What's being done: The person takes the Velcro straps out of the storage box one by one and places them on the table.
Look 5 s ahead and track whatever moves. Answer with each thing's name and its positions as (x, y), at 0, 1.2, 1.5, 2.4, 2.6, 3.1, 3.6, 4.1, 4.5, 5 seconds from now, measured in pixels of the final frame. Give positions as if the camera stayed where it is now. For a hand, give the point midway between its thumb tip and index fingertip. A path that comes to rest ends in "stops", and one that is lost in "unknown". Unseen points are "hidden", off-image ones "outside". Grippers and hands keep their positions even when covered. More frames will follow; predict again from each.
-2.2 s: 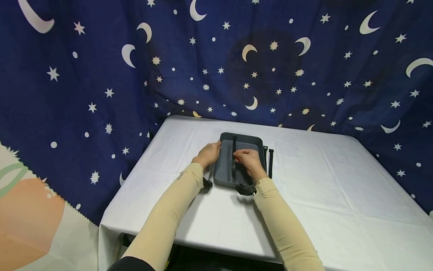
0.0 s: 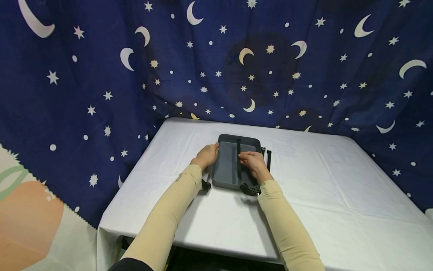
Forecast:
black Velcro strap: (239, 161) (240, 160) (242, 161) (244, 160) (244, 160) (245, 160) (246, 160) (250, 160) (253, 159) (256, 160)
right hand: (247, 155) (248, 154) (249, 154) (252, 153) (251, 153) (253, 153) (254, 153) (257, 152) (261, 152) (264, 154)

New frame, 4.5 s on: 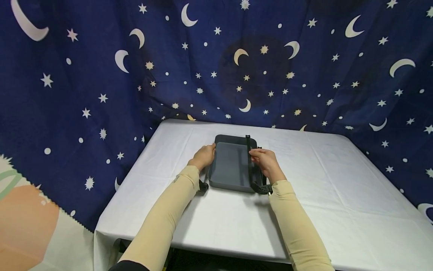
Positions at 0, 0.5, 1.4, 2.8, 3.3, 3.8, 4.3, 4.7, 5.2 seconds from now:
black Velcro strap: (249, 159) (253, 160) (258, 161) (266, 164) (269, 164) (270, 166) (272, 167) stops
right hand: (257, 152) (260, 153) (267, 154) (274, 159) (277, 160) (278, 162) (280, 163) stops

